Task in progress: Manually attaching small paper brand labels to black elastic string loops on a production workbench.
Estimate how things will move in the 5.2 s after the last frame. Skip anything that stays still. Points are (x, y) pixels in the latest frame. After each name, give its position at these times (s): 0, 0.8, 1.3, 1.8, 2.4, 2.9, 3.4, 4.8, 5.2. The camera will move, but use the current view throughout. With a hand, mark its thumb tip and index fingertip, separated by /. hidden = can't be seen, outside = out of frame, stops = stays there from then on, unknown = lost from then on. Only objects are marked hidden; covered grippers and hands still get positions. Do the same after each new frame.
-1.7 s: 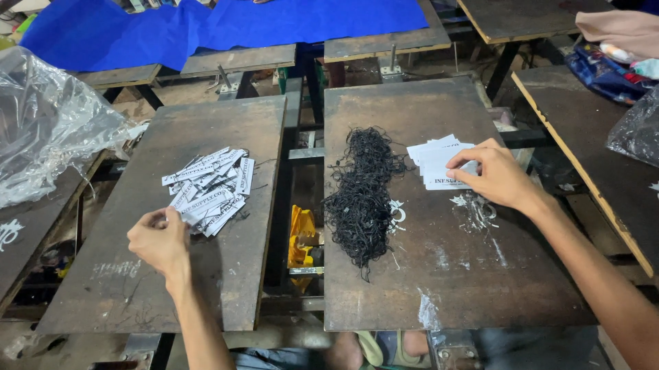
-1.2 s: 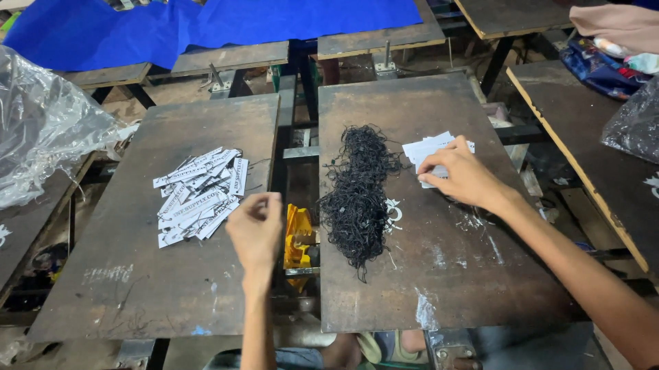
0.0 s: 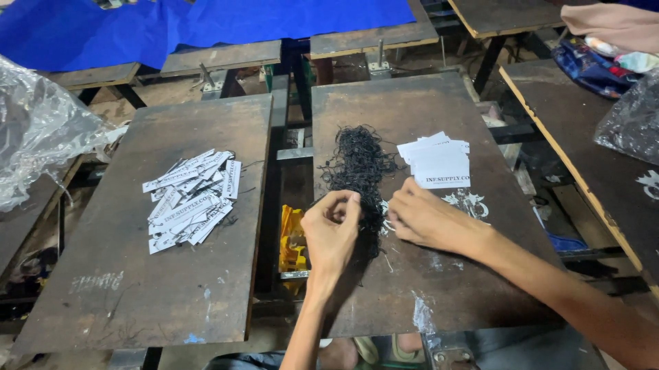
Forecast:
black elastic string loop: (385, 214) (421, 164) (448, 146) (431, 183) (435, 200) (411, 195) (407, 186) (398, 190) (385, 192)
left hand: (356, 197)/(362, 196) (376, 210)/(377, 204) (366, 213)/(369, 208) (393, 221)/(391, 204) (367, 204)/(360, 203) (391, 200)/(389, 189) (414, 184)/(406, 172) (400, 181)/(399, 173) (385, 182)/(383, 176)
right hand: (395, 225)/(400, 221) (452, 155)/(456, 157) (494, 116)/(501, 116) (464, 132)/(465, 141) (448, 202)/(464, 207) (424, 185)/(424, 192) (413, 176)/(410, 179) (413, 184)/(405, 182) (446, 187)/(445, 176)

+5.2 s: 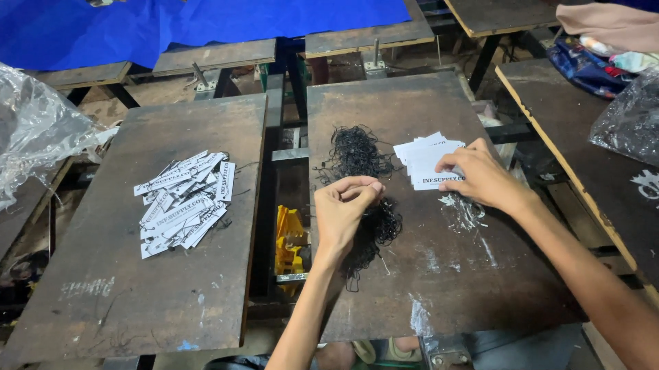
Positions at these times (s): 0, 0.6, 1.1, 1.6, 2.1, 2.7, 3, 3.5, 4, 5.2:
black elastic string loop: (381, 195) (378, 197) (376, 196) (372, 193) (372, 193) (375, 191) (377, 191) (378, 189) (384, 185) (407, 156)
white paper brand label: (438, 181) (438, 181) (439, 178) (434, 165) (405, 184) (409, 184) (408, 187) (407, 187) (403, 187) (392, 183)
left hand: (381, 186)/(379, 179) (377, 190)/(376, 182) (374, 190)/(372, 184) (370, 183)/(372, 182) (372, 183)/(378, 183) (371, 185)/(381, 183) (374, 186)/(382, 189) (375, 186)/(383, 189) (371, 185)/(378, 190) (355, 184)/(364, 187)
right hand: (443, 189)/(441, 178) (444, 185)/(446, 178) (452, 181)/(449, 177) (443, 169)/(439, 163) (402, 183)/(399, 173) (404, 183)/(399, 173) (402, 185)/(394, 176) (386, 190)/(382, 186) (396, 179)/(395, 181) (453, 134)/(455, 132)

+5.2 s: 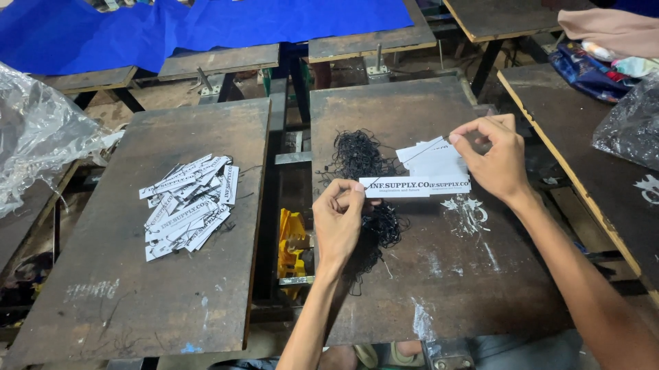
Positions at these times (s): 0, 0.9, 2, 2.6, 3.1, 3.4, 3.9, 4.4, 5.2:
black elastic string loop: (410, 160) (400, 191) (295, 181) (172, 218) hidden hidden hidden hidden hidden
white paper brand label: (394, 187) (384, 190) (303, 175) (180, 211) (192, 217) stops
left hand: (358, 187)/(367, 190) (353, 184)/(359, 186) (270, 184)/(274, 180) (147, 230)/(147, 228) (153, 221)/(147, 228) (222, 220)/(225, 223) (337, 230)/(342, 231) (373, 231)/(376, 240) (400, 234)/(403, 224)
right hand: (456, 138)/(457, 136) (421, 184)/(418, 189) (412, 193)/(408, 188) (428, 171)/(428, 170) (431, 175)/(431, 173) (410, 209)/(408, 211) (408, 207)/(407, 213) (406, 207)/(406, 214) (411, 212)/(411, 218)

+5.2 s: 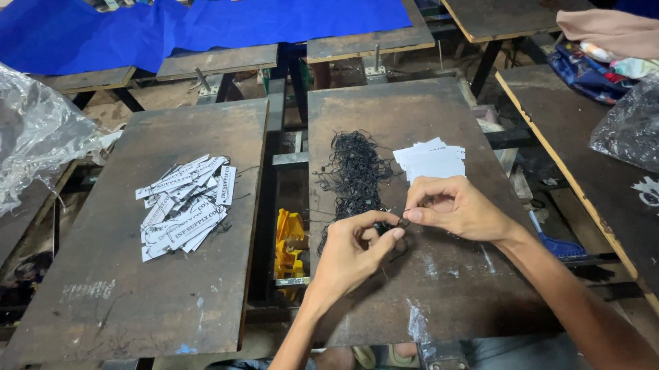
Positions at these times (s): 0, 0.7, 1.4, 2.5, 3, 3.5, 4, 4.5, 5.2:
black elastic string loop: (399, 223) (384, 225) (388, 218) (387, 215) (384, 217) (383, 217) (383, 217) (383, 213) (403, 192)
white paper brand label: (439, 187) (439, 187) (439, 187) (440, 181) (415, 205) (410, 211) stops
left hand: (394, 236)/(398, 226) (369, 195)/(365, 187) (377, 213)/(383, 204) (376, 210)/(378, 202) (376, 210)/(380, 202) (382, 214)/(390, 204) (379, 216)/(389, 206) stops
right hand: (405, 214)/(405, 220) (398, 250)/(396, 255) (435, 194)/(435, 189) (440, 179)/(436, 178) (409, 202)/(406, 188) (399, 206)/(392, 199) (397, 209)/(389, 201) (396, 214)/(385, 213) (427, 173)/(427, 175)

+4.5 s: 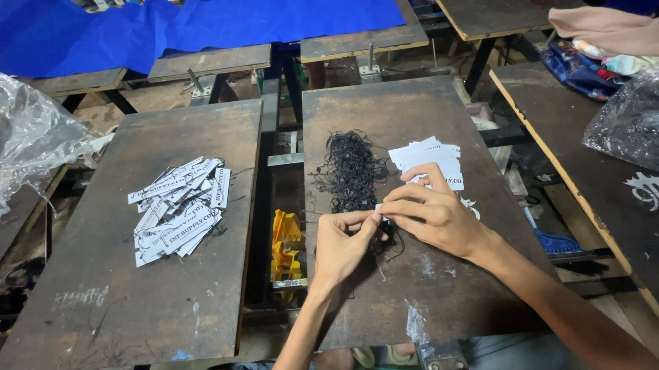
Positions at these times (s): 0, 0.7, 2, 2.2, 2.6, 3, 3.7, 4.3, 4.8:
black elastic string loop: (380, 214) (400, 192) (413, 172) (398, 196) (392, 208) (389, 203) (230, 194) (150, 230) hidden
white paper brand label: (407, 212) (406, 209) (393, 208) (383, 196) (382, 200) (382, 210) (237, 187) (154, 220) (152, 224)
left hand: (377, 215)/(388, 210) (376, 216)/(383, 211) (361, 210)/(371, 207) (353, 206)/(365, 204) (352, 205)/(362, 203) (348, 208)/(359, 207) (218, 204)/(230, 204) (129, 243)/(132, 246) (182, 226)/(176, 221)
right hand: (393, 214)/(382, 213) (423, 172)/(424, 175) (468, 141)/(471, 137) (445, 185)/(439, 181) (426, 210)/(422, 209) (423, 184)/(422, 183) (415, 205)/(412, 200) (413, 207)/(408, 202) (397, 263)/(391, 257)

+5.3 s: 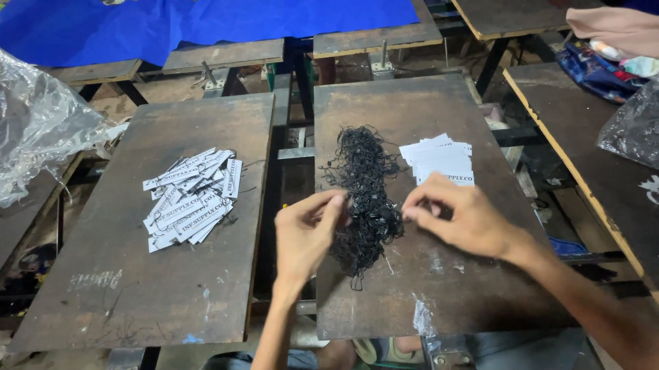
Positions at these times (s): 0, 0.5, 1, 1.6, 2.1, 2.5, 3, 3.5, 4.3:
black elastic string loop: (398, 219) (407, 187) (371, 191) (364, 187) (362, 185) (355, 178) (351, 186) (355, 184) (344, 177)
left hand: (342, 200)/(349, 192) (412, 189)/(415, 173) (366, 167)/(373, 165) (351, 163)/(356, 161) (344, 164)/(349, 162) (335, 152)/(341, 147) (324, 156)/(329, 157) (328, 155)/(333, 152) (315, 152)/(320, 149)
right hand: (410, 217)/(408, 212) (415, 176)/(412, 175) (377, 208)/(376, 205) (370, 212)/(370, 204) (380, 194)/(376, 191) (369, 190)/(361, 189) (374, 200)/(368, 200) (376, 205)/(365, 197) (371, 198)/(366, 196)

